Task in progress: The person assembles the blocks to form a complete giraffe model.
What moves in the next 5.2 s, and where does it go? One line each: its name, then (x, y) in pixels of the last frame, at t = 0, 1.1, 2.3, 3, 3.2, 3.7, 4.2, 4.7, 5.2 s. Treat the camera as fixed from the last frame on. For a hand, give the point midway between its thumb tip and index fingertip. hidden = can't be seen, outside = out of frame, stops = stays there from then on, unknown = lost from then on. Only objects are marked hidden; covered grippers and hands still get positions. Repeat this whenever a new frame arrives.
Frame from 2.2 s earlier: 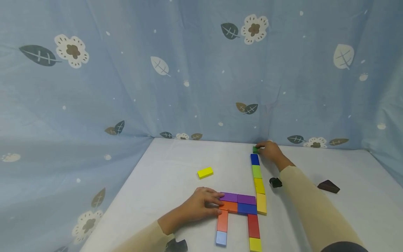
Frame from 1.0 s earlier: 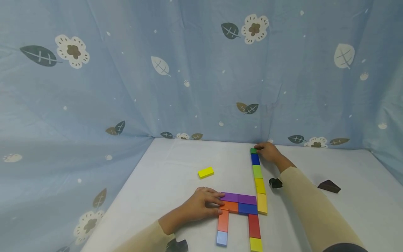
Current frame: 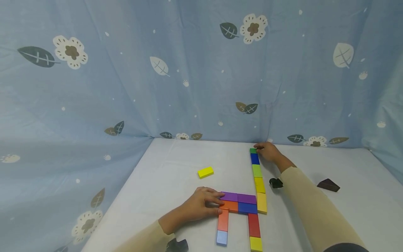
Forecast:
dark brown triangular block: (328, 185) (328, 185) (328, 185) (329, 183) (326, 183) (312, 173) (295, 164) (280, 160) (272, 154)
right hand: (256, 150) (279, 158) (326, 184) (329, 185) (327, 184) (312, 175) (295, 165) (279, 161) (272, 155)

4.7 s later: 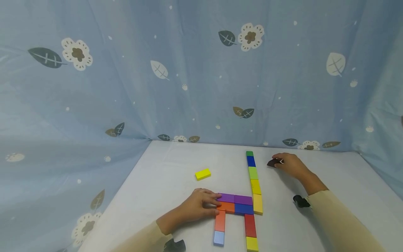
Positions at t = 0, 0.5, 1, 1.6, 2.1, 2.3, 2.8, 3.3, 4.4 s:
dark brown triangular block: (275, 162) (268, 156) (262, 155) stops
left hand: (220, 211) (220, 211) (220, 211) (220, 211) (220, 211) (220, 211) (220, 211) (220, 211) (214, 199)
right hand: (274, 163) (267, 157) (262, 155) (261, 154) (260, 154) (260, 154) (260, 153) (268, 155) (267, 182)

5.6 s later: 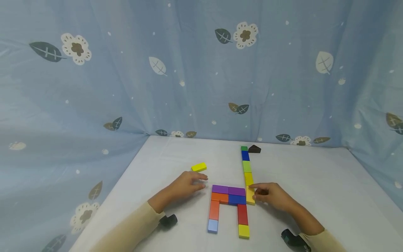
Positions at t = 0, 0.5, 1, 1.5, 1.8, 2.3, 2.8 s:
bright yellow rectangular block: (199, 167) (199, 167) (199, 167) (199, 167) (199, 168) (196, 176) (200, 185)
left hand: (205, 184) (195, 168) (196, 169) (198, 167) (197, 168) (195, 176) (199, 187)

